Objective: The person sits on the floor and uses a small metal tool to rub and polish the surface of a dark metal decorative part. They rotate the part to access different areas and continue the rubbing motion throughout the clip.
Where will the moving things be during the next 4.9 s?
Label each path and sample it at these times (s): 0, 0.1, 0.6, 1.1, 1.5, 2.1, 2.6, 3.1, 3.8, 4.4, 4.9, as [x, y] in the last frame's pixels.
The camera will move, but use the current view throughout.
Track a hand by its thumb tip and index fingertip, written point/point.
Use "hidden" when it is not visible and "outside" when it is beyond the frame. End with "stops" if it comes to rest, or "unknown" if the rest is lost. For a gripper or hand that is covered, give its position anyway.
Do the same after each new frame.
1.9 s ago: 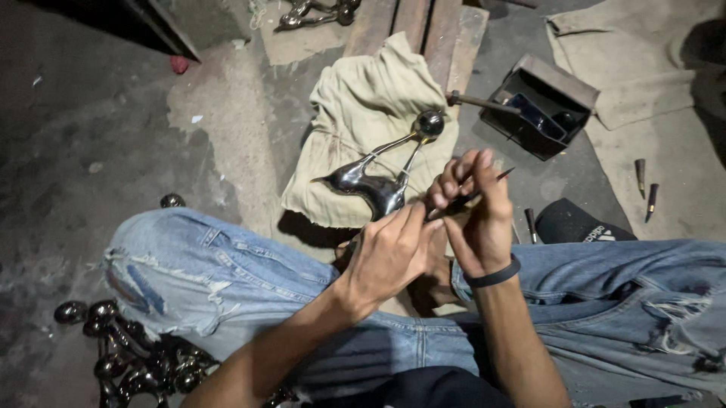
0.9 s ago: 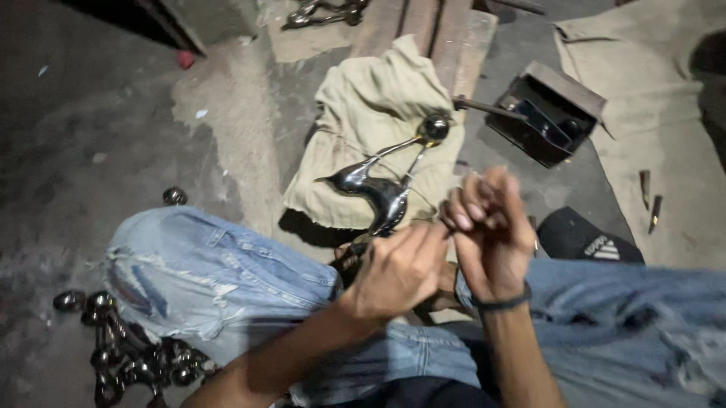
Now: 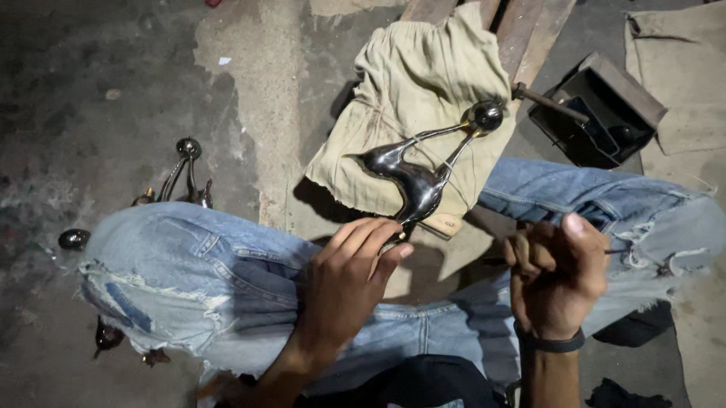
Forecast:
glossy dark metal animal figurine: [410, 175] [409, 174] [408, 177] [408, 178] [410, 187] [422, 174] [420, 170] [420, 170] [420, 170] [424, 170] [418, 165]
two-pronged metal divider tool: [561, 254] [554, 251] [492, 252] [532, 277] [540, 271] [513, 260] [522, 268] [502, 274] [492, 275] [498, 185] [479, 166]
left hand: [409, 245]/[395, 227] [405, 244]/[394, 228] [424, 264]/[422, 251] [382, 250]/[383, 231] [417, 271]/[410, 241] [473, 243]/[462, 217] [465, 244]/[463, 217] [458, 252]/[455, 233] [434, 228]/[434, 210] [451, 186]/[426, 132] [442, 175]/[415, 124]
right hand: [576, 222]/[561, 270] [564, 213]/[548, 255] [505, 234]/[494, 241] [537, 252]/[537, 286] [564, 239]/[549, 276] [506, 230]/[506, 254] [542, 239]/[539, 267] [486, 252]/[483, 241] [485, 266]/[478, 236] [496, 197]/[501, 175] [484, 180]/[480, 149]

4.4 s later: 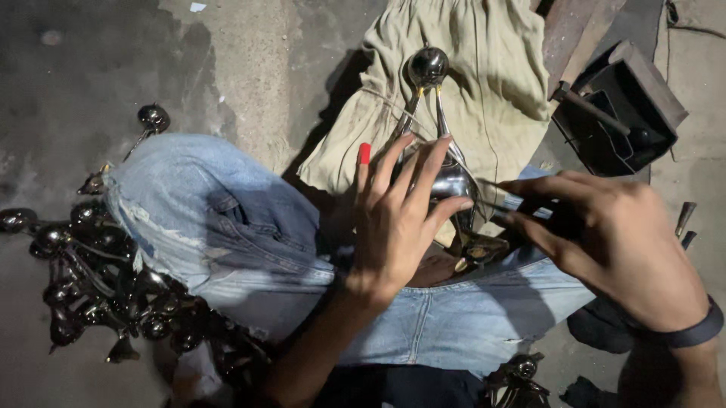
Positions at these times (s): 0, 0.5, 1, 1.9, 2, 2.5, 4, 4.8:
glossy dark metal animal figurine: [437, 181] [429, 174] [425, 170] [440, 173] [439, 175] [439, 176] [430, 179] [421, 192]
two-pronged metal divider tool: [522, 207] [500, 180] [552, 149] [583, 169] [580, 167] [536, 167] [477, 157] [468, 161]
left hand: [468, 204]/[446, 139] [458, 189]/[432, 126] [429, 187]/[411, 140] [435, 177]/[435, 152] [435, 176]/[437, 153] [438, 180]/[436, 151] [447, 199]/[427, 127] [399, 180]/[383, 117]
right hand: [520, 222]/[526, 194] [506, 199]/[503, 159] [539, 160]/[541, 115] [538, 157]/[552, 193] [543, 156]/[554, 195] [514, 153]/[514, 176] [473, 172]/[478, 143] [464, 146]/[488, 143]

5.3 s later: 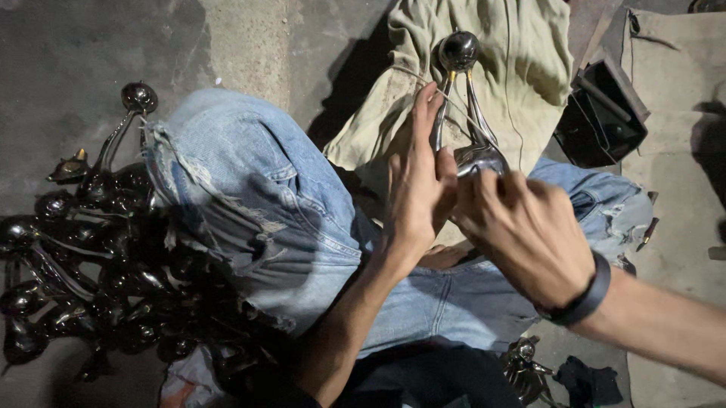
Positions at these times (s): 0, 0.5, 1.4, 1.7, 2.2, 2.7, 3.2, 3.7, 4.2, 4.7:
glossy dark metal animal figurine: [467, 162] [473, 161] [478, 148] [480, 143] [491, 147] [485, 155] [486, 153] [481, 159] [497, 143] [493, 151]
two-pronged metal divider tool: [515, 162] [525, 183] [534, 181] [534, 156] [570, 174] [556, 172] [549, 175] [533, 181] [511, 137] [545, 154]
left hand: [445, 150]/[421, 82] [449, 152]/[426, 75] [454, 150]/[453, 79] [453, 145]/[451, 82] [516, 168]/[501, 116] [510, 172]/[485, 140] [509, 173]/[491, 137] [494, 182]/[487, 142] [507, 161]/[495, 114] [483, 146]/[476, 113]
right hand: [473, 217]/[479, 184] [540, 223]/[493, 199] [540, 197]/[508, 153] [540, 161]/[536, 145] [557, 192]/[569, 159] [562, 186]/[559, 162] [555, 193]/[554, 161] [566, 200]/[527, 155] [517, 125]/[549, 122] [538, 162]/[530, 143]

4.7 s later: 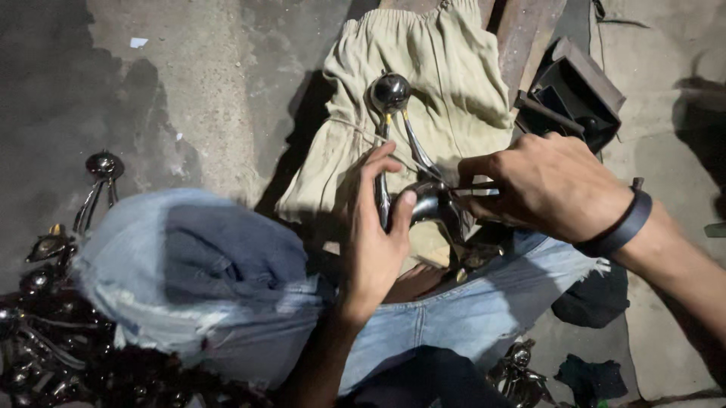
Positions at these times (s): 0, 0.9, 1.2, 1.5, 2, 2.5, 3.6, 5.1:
glossy dark metal animal figurine: [417, 202] [412, 215] [404, 220] [406, 211] [402, 211] [405, 213] [391, 234] [402, 221]
two-pronged metal divider tool: [479, 189] [461, 207] [488, 205] [470, 228] [453, 219] [439, 198] hidden [438, 219]
left hand: [410, 195]/[394, 168] [389, 196]/[376, 168] [389, 259]/[341, 203] [399, 252]/[364, 191] [405, 238]/[354, 183] [409, 253]/[352, 177] [409, 244]/[358, 186] [402, 239]/[352, 186]
right hand: [471, 199]/[464, 179] [456, 205]/[479, 201] [463, 222]/[489, 159] [459, 244]/[464, 229] [439, 241]/[435, 206] [440, 217]/[428, 192] [424, 200]/[431, 213] [441, 237]/[428, 197]

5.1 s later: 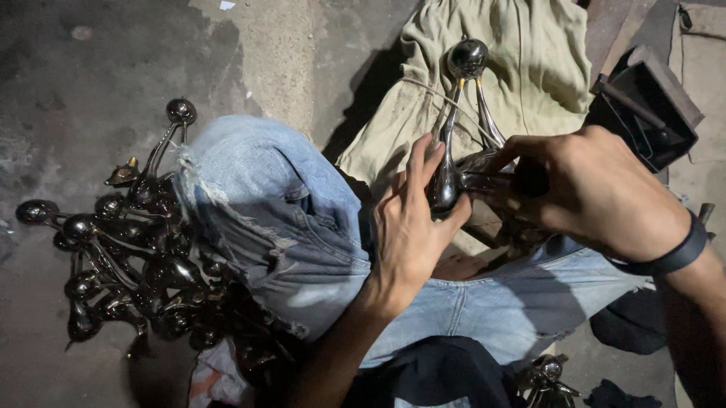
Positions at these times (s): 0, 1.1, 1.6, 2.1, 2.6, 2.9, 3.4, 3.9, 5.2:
two-pronged metal divider tool: [505, 180] [502, 152] [493, 171] [485, 189] [476, 206] [486, 202] [500, 197] [472, 157] [564, 221]
left hand: [464, 197]/[427, 131] [464, 211]/[418, 130] [463, 210]/[433, 150] [447, 205]/[427, 147] [476, 218]/[425, 136] [466, 214]/[441, 143] [461, 211]/[442, 146] [464, 211]/[439, 151] [438, 218]/[424, 182]
right hand: [506, 198]/[497, 158] [475, 169]/[481, 170] [469, 163]/[486, 157] [455, 190]/[459, 189] [510, 213]/[498, 205] [474, 208]/[502, 207] [499, 201]/[486, 176] [510, 160]/[484, 135] [540, 226]/[565, 205]

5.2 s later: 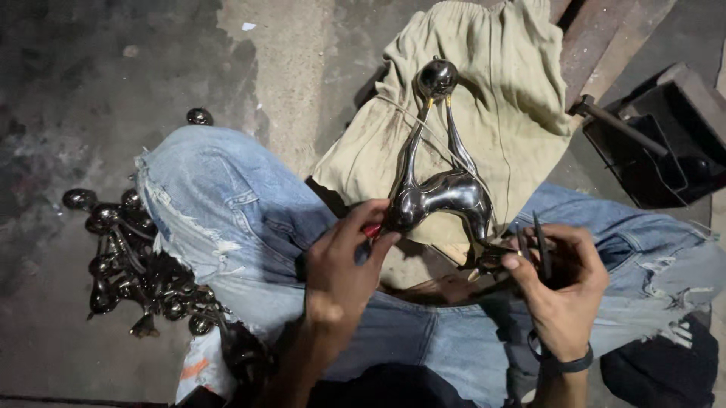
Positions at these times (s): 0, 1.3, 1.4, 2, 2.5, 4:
glossy dark metal animal figurine: [438, 193] [483, 219] [459, 221] [427, 210] [422, 202] [423, 209]
two-pronged metal divider tool: [535, 252] [570, 262] [547, 273] [499, 239] [475, 220] [457, 170]
left hand: [397, 236]/[382, 199] [461, 274]/[431, 205] [425, 256]/[402, 194] [421, 218]/[386, 161] [414, 219]/[384, 160] [421, 221]/[384, 174]
right hand: [510, 254]/[538, 234] [528, 251]/[572, 241] [500, 264]/[542, 247] [468, 239]/[490, 197] [471, 240]/[463, 196] [453, 195]/[429, 144]

